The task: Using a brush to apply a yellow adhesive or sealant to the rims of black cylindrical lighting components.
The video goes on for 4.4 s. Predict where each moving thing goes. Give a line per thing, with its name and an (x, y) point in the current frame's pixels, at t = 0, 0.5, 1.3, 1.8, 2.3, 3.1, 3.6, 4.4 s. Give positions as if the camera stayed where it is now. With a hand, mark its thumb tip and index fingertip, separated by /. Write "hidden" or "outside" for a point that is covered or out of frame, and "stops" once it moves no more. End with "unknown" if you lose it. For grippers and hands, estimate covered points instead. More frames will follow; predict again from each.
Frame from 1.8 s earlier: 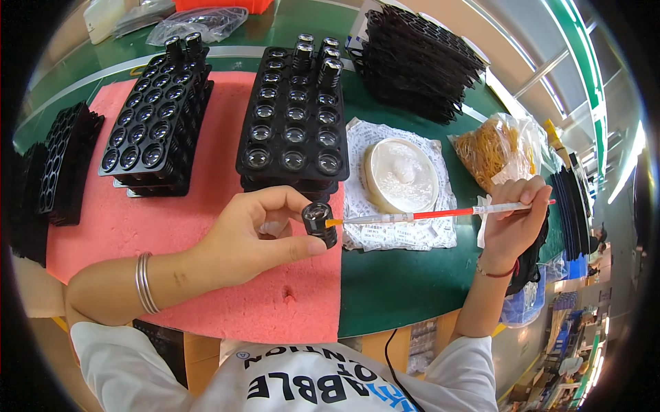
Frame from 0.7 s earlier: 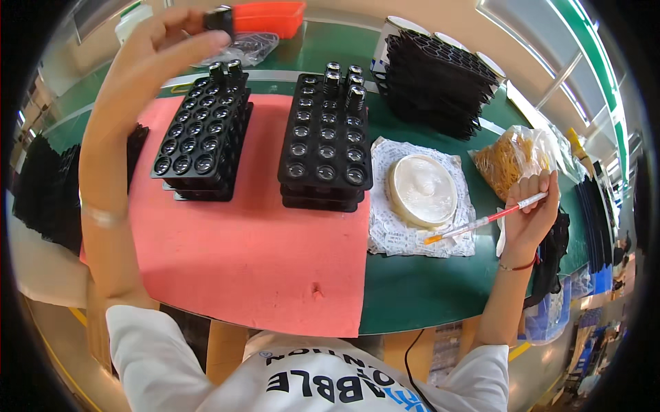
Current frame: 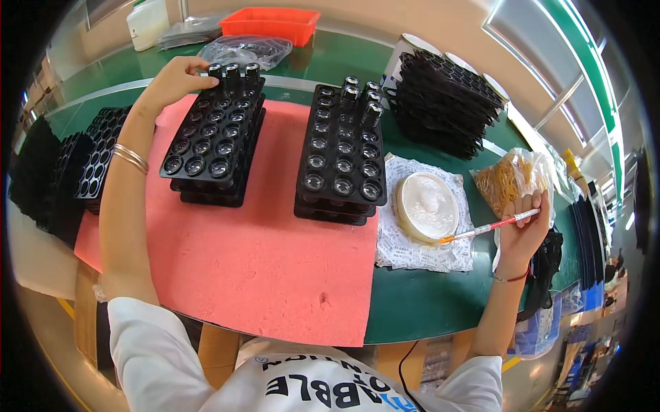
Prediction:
red and white thin brush: (492, 227) (490, 213) (506, 230) (486, 214) (466, 239) (467, 233) (465, 244) (473, 228)
black cylindrical lens component: (350, 98) (350, 98) (386, 201) (350, 268) (364, 242) (366, 244) (363, 241) (370, 251)
crumpled white tissue: hidden hidden (347, 145) (315, 226) (322, 243) (325, 245) (324, 241) (325, 249)
left hand: (212, 81)/(206, 74) (301, 81)/(284, 64) (368, 208)/(384, 183) (339, 281)/(355, 259) (364, 260)/(353, 249) (362, 259)/(371, 239) (363, 261)/(363, 241) (362, 269)/(371, 242)
right hand: (547, 192)/(539, 207) (560, 199)/(547, 211) (565, 228)/(538, 232) (557, 205)/(536, 218) (555, 208)/(535, 222) (553, 208)/(532, 221) (556, 211)/(536, 225) (558, 208)/(538, 220)

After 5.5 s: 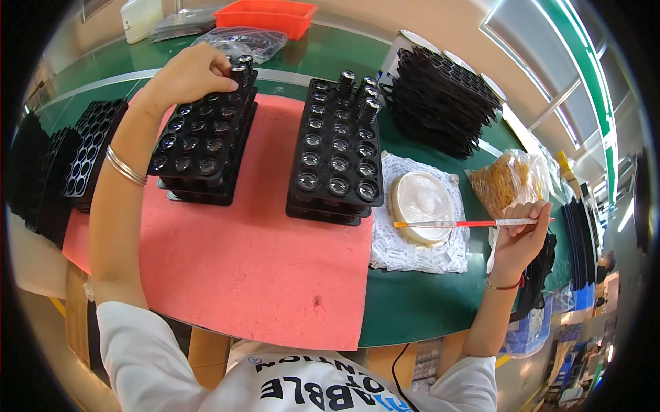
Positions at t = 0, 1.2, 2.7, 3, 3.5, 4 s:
red and white thin brush: (474, 224) (501, 231) (454, 233) (462, 224) (457, 246) (460, 225)
black cylindrical lens component: (368, 111) (378, 268) (354, 244) (359, 252) stops
crumpled white tissue: hidden (341, 212) (308, 247) (313, 253) stops
left hand: (230, 85)/(218, 75) (359, 265)/(388, 244) (350, 263)/(353, 245) (353, 273)/(364, 248) (355, 273)/(345, 253) (353, 274)/(354, 254)
right hand: (550, 206)/(534, 217) (551, 228)/(525, 234) (543, 208)/(521, 220) (547, 208)/(527, 219) (548, 213)/(526, 226) (545, 207)/(526, 221)

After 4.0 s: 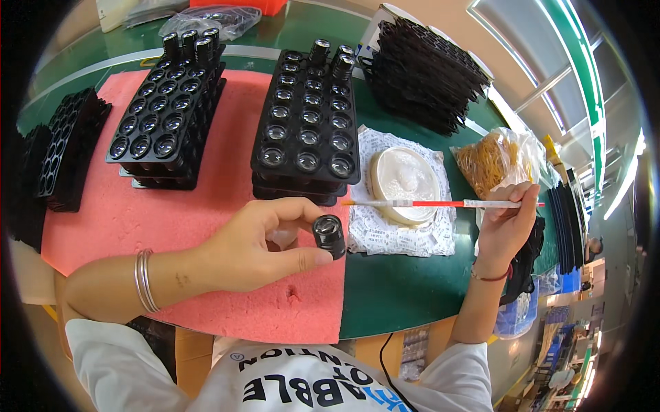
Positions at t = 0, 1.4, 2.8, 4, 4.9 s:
red and white thin brush: (445, 204) (460, 220) (460, 217) (497, 221) (442, 216)
black cylindrical lens component: (330, 236) (297, 156) (181, 53) stops
black cylindrical lens component: (320, 54) (320, 54) (320, 54) (334, 262) (330, 217)
crumpled white tissue: (282, 237) hidden hidden (295, 210) (284, 227)
left hand: (326, 261)/(327, 238) (291, 195)/(280, 144) (174, 58)/(154, 55) (316, 271)/(343, 246) (334, 240)/(334, 223)
right hand: (539, 188)/(518, 202) (548, 192)/(529, 206) (547, 191)/(530, 206) (547, 225)/(518, 225) (546, 196)/(524, 209)

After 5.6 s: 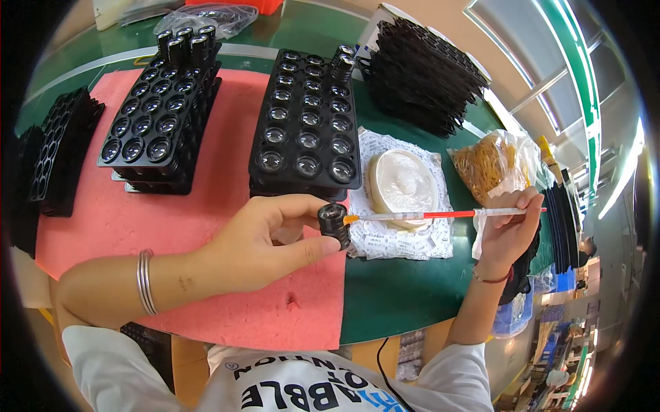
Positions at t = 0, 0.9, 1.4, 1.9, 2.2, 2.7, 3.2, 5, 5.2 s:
red and white thin brush: (448, 214) (445, 219) (450, 222) (462, 212) (465, 207) (463, 208) (467, 207) (483, 219) (474, 206)
black cylindrical lens component: (334, 226) (333, 230) (337, 245) (386, 219) outside (149, 55) (153, 53) hidden hidden
black cylindrical lens component: (343, 68) (343, 68) (343, 68) (343, 68) (343, 68) (343, 68) (343, 68) (317, 338) (313, 353)
crumpled white tissue: (287, 234) (288, 234) (294, 247) hidden hidden hidden hidden (283, 301) (290, 273)
left hand: (334, 246)/(343, 224) (340, 256)/(329, 236) (332, 266)/(344, 240) (365, 267)/(370, 205) outside (147, 61)/(126, 58) (149, 56)/(128, 54) (308, 346)/(337, 329) (311, 340)/(334, 319)
right hand: (543, 196)/(522, 206) (540, 194)/(519, 207) (538, 192)/(520, 205) (541, 188)/(529, 203) (543, 189)/(530, 203) (539, 189)/(527, 203) (543, 192)/(530, 206) (564, 248)/(532, 232) (556, 228)/(526, 214)

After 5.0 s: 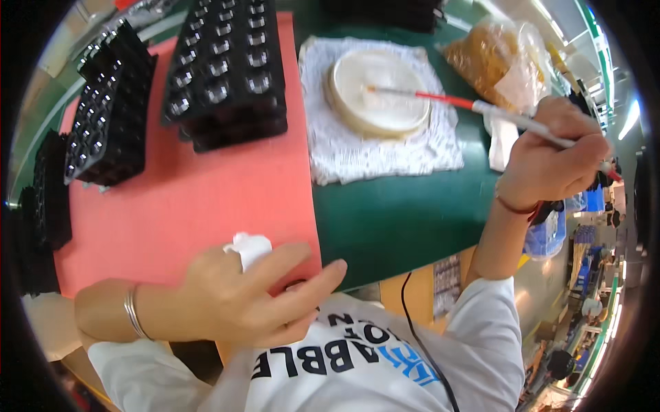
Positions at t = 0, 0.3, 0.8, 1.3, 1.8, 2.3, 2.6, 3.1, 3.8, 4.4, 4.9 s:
red and white thin brush: (489, 109) (474, 96) (500, 100) (529, 106) (492, 103) (489, 106) (489, 105) (483, 116) (485, 113) (446, 121) (433, 114)
black cylindrical lens component: (295, 287) (297, 306) (299, 305) (301, 304) (302, 304) (255, 203) (267, 186) (256, 188) (264, 155) (239, 131) (242, 130)
crumpled white tissue: (249, 248) (253, 214) (284, 320) (285, 315) (287, 312) (188, 146) (206, 141) (198, 148) (214, 176) (209, 168) (211, 167)
left hand: (288, 298)/(316, 275) (294, 290)/(315, 262) (299, 329)/(309, 326) (308, 290)/(303, 275) (305, 315)/(298, 288) (263, 229)/(249, 177) (268, 217)/(274, 166) (243, 201)/(252, 171) (261, 184)/(268, 154) (247, 151)/(253, 146) (250, 151)/(255, 141)
right hand: (605, 150)/(560, 125) (589, 122)/(547, 101) unknown

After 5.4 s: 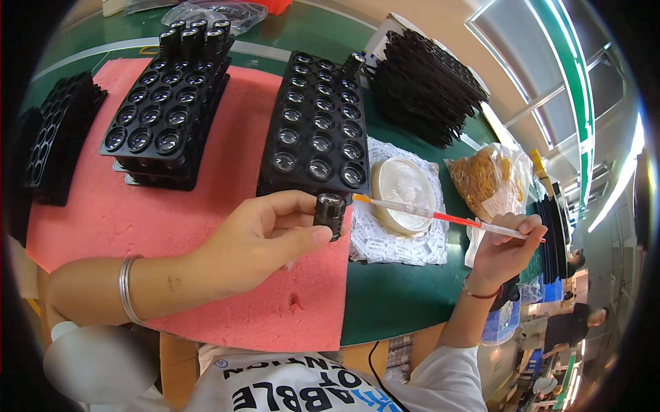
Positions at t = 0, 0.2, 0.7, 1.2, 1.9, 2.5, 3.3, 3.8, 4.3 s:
red and white thin brush: (450, 218) (440, 232) (439, 225) (448, 226) (466, 209) (470, 206) (497, 221) (496, 240) (479, 226)
black cylindrical lens component: (329, 215) (326, 213) (327, 213) (332, 219) (191, 18) (199, 53) hidden hidden hidden
black cylindrical lens component: (353, 66) (353, 66) (353, 66) (353, 66) (353, 66) (353, 66) (346, 62) (353, 275) (307, 262)
crumpled white tissue: (288, 264) (288, 263) (287, 262) (290, 267) hidden hidden hidden (310, 227) (261, 211)
left hand: (327, 234)/(329, 219) (328, 235)/(325, 219) (328, 230)/(326, 216) (327, 233)/(340, 224) (190, 31)/(185, 18) (199, 66)/(179, 57) (346, 70)/(333, 47) (331, 267)/(360, 254) (290, 271)/(312, 248)
right hand: (547, 227)/(522, 231) (546, 238)/(521, 238) (542, 238)/(518, 236) (546, 232)/(523, 234) (549, 227)/(529, 233) (545, 231)/(522, 230) (542, 234)/(519, 231) (551, 259)/(521, 252) (550, 233)/(525, 236)

